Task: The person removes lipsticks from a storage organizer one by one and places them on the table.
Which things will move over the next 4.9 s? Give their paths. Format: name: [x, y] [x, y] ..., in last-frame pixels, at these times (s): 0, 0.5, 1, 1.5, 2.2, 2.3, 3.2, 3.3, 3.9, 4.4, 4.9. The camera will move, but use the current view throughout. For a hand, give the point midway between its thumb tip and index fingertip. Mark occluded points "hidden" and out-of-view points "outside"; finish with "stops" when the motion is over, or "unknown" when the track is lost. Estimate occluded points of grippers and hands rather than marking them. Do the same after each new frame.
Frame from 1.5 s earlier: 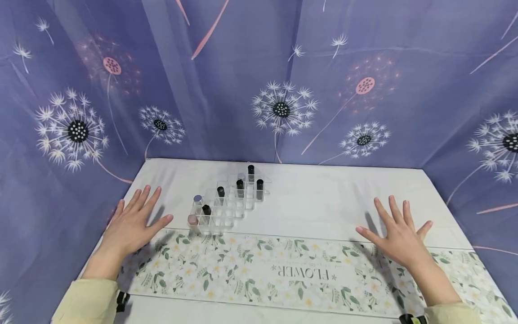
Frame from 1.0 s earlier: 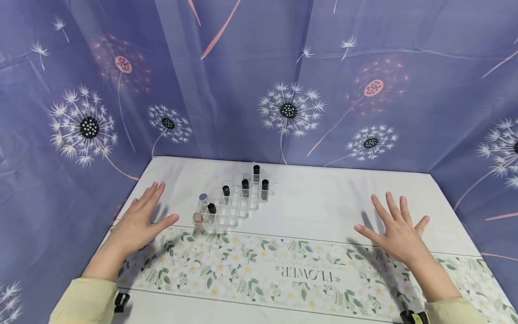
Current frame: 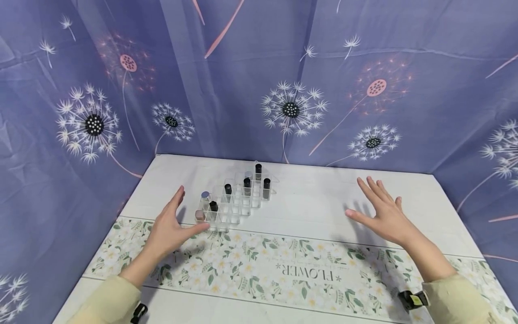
clear plastic lipstick organizer: [235, 202] [235, 202] [235, 202] [235, 200] [235, 201] [236, 201] [255, 201] [259, 202] [272, 205] [284, 208] [295, 212]
rose-gold lipstick: [201, 219] [201, 219] [201, 219] [201, 218] [201, 217] [200, 217] [215, 207] [219, 205] [232, 204] [244, 203] [254, 205]
pink lipstick with silver cap: [206, 200] [206, 200] [206, 200] [206, 200] [206, 199] [207, 199] [226, 190] [230, 189] [245, 189] [258, 190] [269, 193]
left hand: [196, 204] [208, 207] [213, 207] [215, 209] [216, 209] [216, 208] [232, 203] [235, 202] unknown
right hand: [357, 194] [349, 192] [342, 193] unknown

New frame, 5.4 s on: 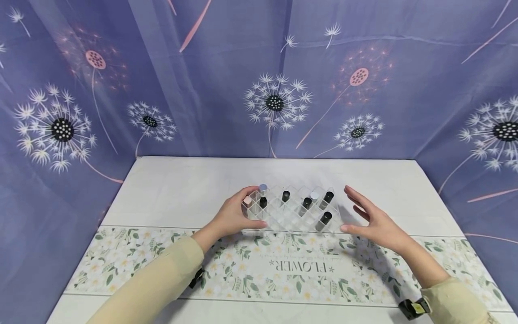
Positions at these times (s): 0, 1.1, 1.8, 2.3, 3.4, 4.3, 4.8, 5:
right hand: [346, 207] [340, 206] [338, 204] [337, 204] stops

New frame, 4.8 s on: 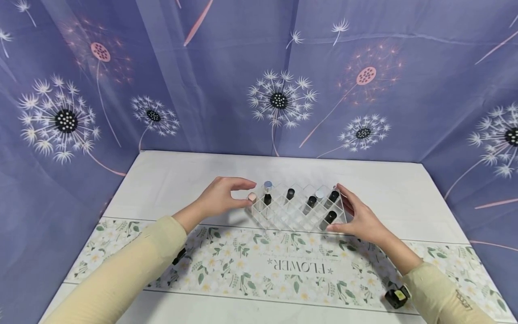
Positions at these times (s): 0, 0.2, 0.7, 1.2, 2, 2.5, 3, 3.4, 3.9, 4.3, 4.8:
rose-gold lipstick: [253, 199] [253, 199] [253, 199] [253, 199] [253, 199] [253, 199] [253, 199] [253, 198] [252, 192] [247, 187] [234, 198]
left hand: [256, 195] [256, 195] [257, 195] [258, 195] [258, 196] [258, 196] [258, 197] [258, 196] [256, 184] [250, 178] [236, 190]

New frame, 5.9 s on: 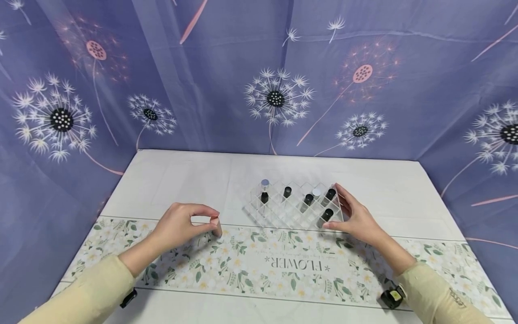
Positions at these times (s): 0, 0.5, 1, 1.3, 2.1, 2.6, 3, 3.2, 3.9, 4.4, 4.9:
rose-gold lipstick: [216, 227] [212, 231] [206, 230] stops
left hand: [220, 221] [215, 224] [209, 225] [209, 225] [212, 215] [225, 198] [238, 188] [242, 184] [258, 177] [265, 179] [271, 180]

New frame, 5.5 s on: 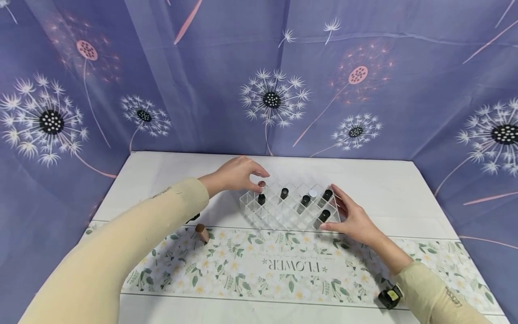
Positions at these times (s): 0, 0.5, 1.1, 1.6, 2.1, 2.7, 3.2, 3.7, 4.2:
pink lipstick with silver cap: [262, 187] [262, 186] [262, 184] [260, 178] [251, 178] [239, 190] [232, 207] [229, 221] [227, 227]
left hand: [268, 184] [267, 186] [268, 181] [265, 170] [257, 170] [245, 184] [236, 201] [234, 217] [234, 225]

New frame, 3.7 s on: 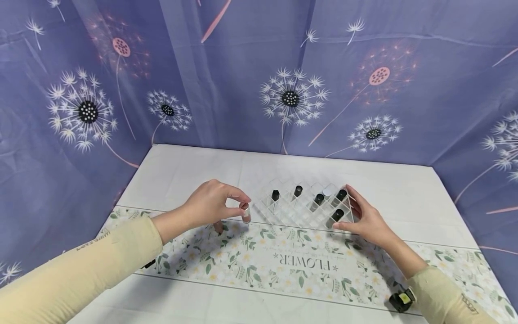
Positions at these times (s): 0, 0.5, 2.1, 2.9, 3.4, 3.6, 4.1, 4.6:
pink lipstick with silver cap: [245, 213] [243, 220] [239, 227] stops
left hand: [250, 210] [249, 219] [244, 224] [248, 221] [254, 208] [258, 201] [268, 192] [273, 187]

